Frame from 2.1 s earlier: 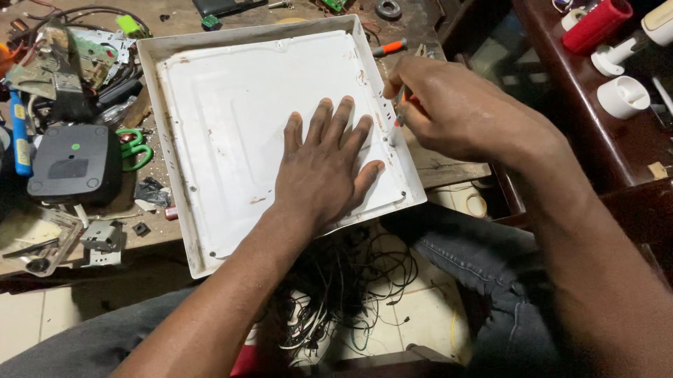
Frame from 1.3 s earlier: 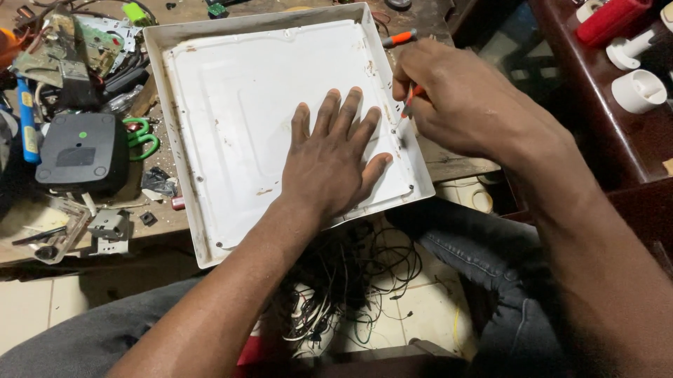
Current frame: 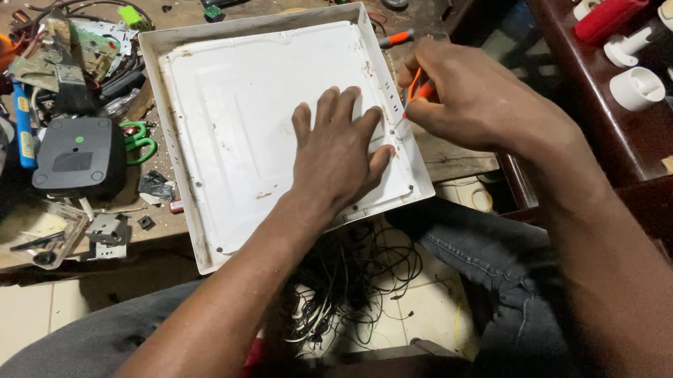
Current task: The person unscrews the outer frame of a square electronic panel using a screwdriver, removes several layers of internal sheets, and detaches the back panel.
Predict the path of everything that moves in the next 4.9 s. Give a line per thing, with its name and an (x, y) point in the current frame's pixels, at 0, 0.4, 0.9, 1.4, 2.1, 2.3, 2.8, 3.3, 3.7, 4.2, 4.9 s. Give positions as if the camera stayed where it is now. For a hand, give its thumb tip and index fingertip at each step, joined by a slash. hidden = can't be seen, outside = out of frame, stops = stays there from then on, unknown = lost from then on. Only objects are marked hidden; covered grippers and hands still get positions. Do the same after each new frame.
small orange screwdriver with grey cap: (420, 98) (422, 95) (424, 104) (427, 102) (429, 107) (429, 105) (423, 106) (433, 109) (449, 98) (457, 141) (453, 147)
left hand: (388, 152)/(377, 118) (394, 138)/(396, 131) (384, 140)/(392, 130) (385, 137)/(396, 130) (386, 138)/(395, 127) (389, 141)/(396, 131) (387, 137)/(402, 125) (391, 141)/(402, 131) (384, 134)/(405, 124) (393, 140)/(390, 130) (404, 140)/(400, 137)
right hand: (419, 106)/(410, 91) (417, 103)/(420, 97) (440, 118)/(418, 110) (416, 112)/(431, 96) (417, 118)/(432, 109) (418, 120)/(430, 115) (416, 106)/(444, 115) (413, 124)/(429, 114) (433, 112)/(455, 104) (449, 154)/(455, 154) (448, 155)/(463, 158)

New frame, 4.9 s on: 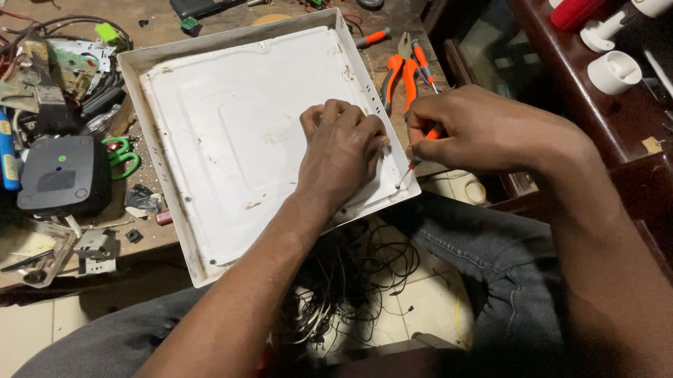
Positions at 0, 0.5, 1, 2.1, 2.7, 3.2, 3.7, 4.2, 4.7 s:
small orange screwdriver with grey cap: (427, 142) (432, 149) (428, 175) hidden hidden hidden (418, 173) (425, 152) (433, 163)
right hand: (423, 150)/(437, 152) (429, 159)/(445, 160) (413, 183)/(438, 185) (437, 185)/(445, 185) (414, 183)/(418, 179) (432, 180)/(424, 185) (421, 184)/(417, 179) (412, 166)/(435, 147) (431, 177)/(426, 166)

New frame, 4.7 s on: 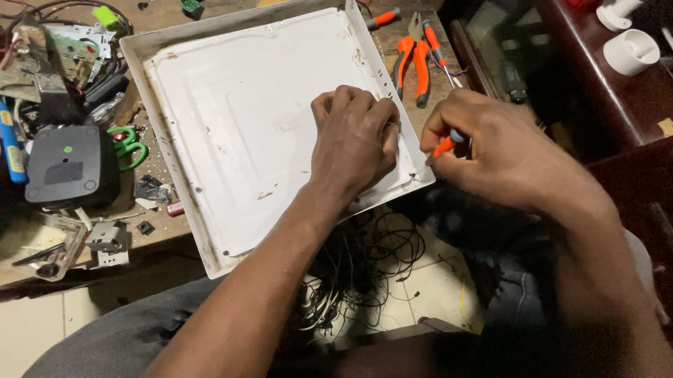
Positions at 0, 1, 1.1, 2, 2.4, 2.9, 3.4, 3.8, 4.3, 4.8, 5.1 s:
small orange screwdriver with grey cap: (443, 148) (415, 187) (415, 183) (432, 158) (450, 127) (390, 172) (385, 169) (384, 181) (392, 181) (379, 200) (384, 212)
left hand: (389, 126)/(390, 121) (403, 162)/(405, 162) (404, 161)/(406, 162) (407, 138)/(415, 138) (395, 118)/(407, 127) (359, 218)/(331, 184) (346, 209)/(329, 174) (346, 211)/(332, 181) (345, 208)/(333, 177) (340, 208)/(326, 182) (345, 207)/(332, 176)
right hand: (440, 163)/(436, 151) (418, 193)/(426, 199) (411, 192)/(427, 194) (407, 165)/(422, 164) (402, 133)/(415, 131) (379, 162)/(391, 188) (368, 172)/(375, 179) (368, 192)/(373, 186) (380, 185)/(385, 193) (378, 210)/(400, 212) (363, 221)/(388, 212)

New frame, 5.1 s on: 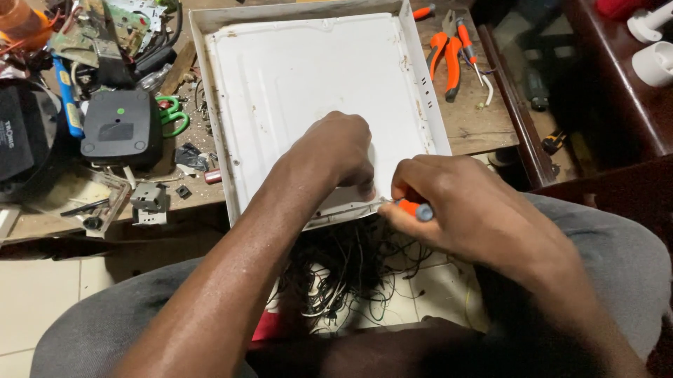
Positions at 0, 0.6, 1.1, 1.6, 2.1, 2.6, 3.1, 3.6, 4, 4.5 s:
small orange screwdriver with grey cap: (408, 207) (411, 192) (406, 198) (408, 198) (421, 186) (416, 196) (415, 188) (420, 194) (428, 189) (412, 188)
left hand: (367, 201)/(355, 171) (366, 200)/(355, 171) (366, 201)/(355, 171) (367, 202)/(357, 171) (372, 181)/(378, 192) (369, 183)/(374, 190) (372, 199)/(385, 202) (390, 189)/(375, 194) (369, 196)/(378, 203) (367, 196)/(377, 194)
right hand: (387, 215)/(412, 208) (416, 205)/(429, 195) (401, 204)/(411, 205) (410, 208)/(400, 206) (418, 203)/(406, 198) (412, 207)/(403, 209) (382, 211)/(410, 186) (410, 204)/(393, 197) (395, 190)/(442, 187) (397, 206)/(398, 190)

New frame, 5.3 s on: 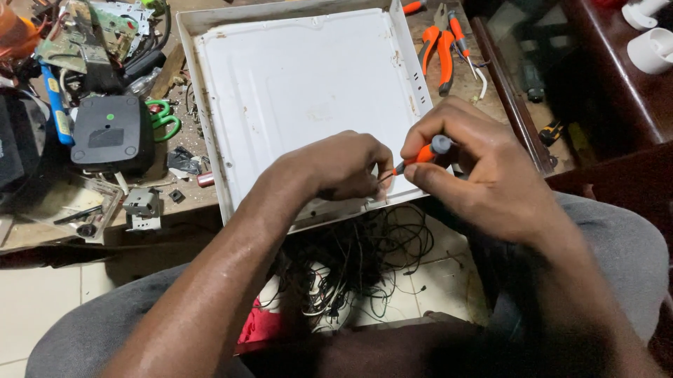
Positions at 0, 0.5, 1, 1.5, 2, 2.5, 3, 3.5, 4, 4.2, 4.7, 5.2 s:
small orange screwdriver with grey cap: (420, 158) (382, 182) (344, 192) (344, 192) (334, 202) (311, 207) (299, 212) (290, 221) (296, 217) hidden hidden hidden
left hand: (371, 191)/(381, 192) (342, 107)/(357, 102) (306, 228)/(288, 180) (304, 215)/(292, 186) (304, 221)/(293, 181) (291, 220)/(289, 189) (267, 210)/(274, 203) (267, 216)/(253, 208) (275, 220)/(253, 209) (288, 222)/(256, 212) (276, 216)/(257, 206) (269, 210)/(261, 203)
right hand: (411, 168)/(412, 158) (360, 193)/(372, 180) (328, 204)/(341, 190) (328, 201)/(341, 191) (315, 212)/(338, 198) (313, 217)/(314, 209) (302, 217)/(323, 211) (283, 224)/(310, 213) (294, 219)/(316, 209) (343, 232)/(314, 234) (347, 231)/(287, 230) (331, 233)/(305, 225)

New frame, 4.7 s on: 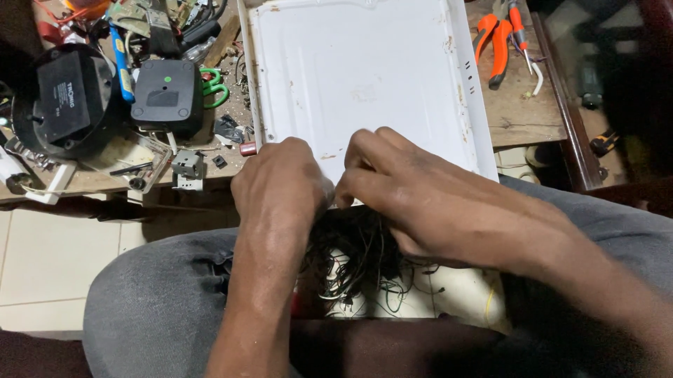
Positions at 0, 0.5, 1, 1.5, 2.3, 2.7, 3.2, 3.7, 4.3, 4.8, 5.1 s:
small orange screwdriver with grey cap: hidden hidden (391, 148) (395, 148) (302, 166) (297, 171) (296, 177) (297, 180) (291, 183) (279, 195) (291, 190)
square white panel with frame: (363, 91) (363, 91) (363, 91) (363, 91) (363, 91) (363, 91) (365, 104) (368, 105) stops
left hand: (322, 194)/(303, 183) (317, 187)/(308, 181) (343, 202)/(347, 187) (340, 200)/(336, 196) (136, 52)/(163, 103) (256, 202)/(268, 207) (306, 212)/(303, 205) (299, 199)/(317, 225) (300, 204)/(316, 189) (289, 198)/(312, 187) (298, 206)/(318, 191)
right hand: (400, 214)/(341, 206) (382, 215)/(358, 203) (379, 161)/(382, 147) (380, 160)/(389, 147) (292, 167)/(301, 168) (285, 174)/(298, 170) (284, 185)/(297, 175) (287, 187)/(295, 176) (279, 191)/(294, 176) (260, 208)/(298, 201) (278, 203)/(313, 191)

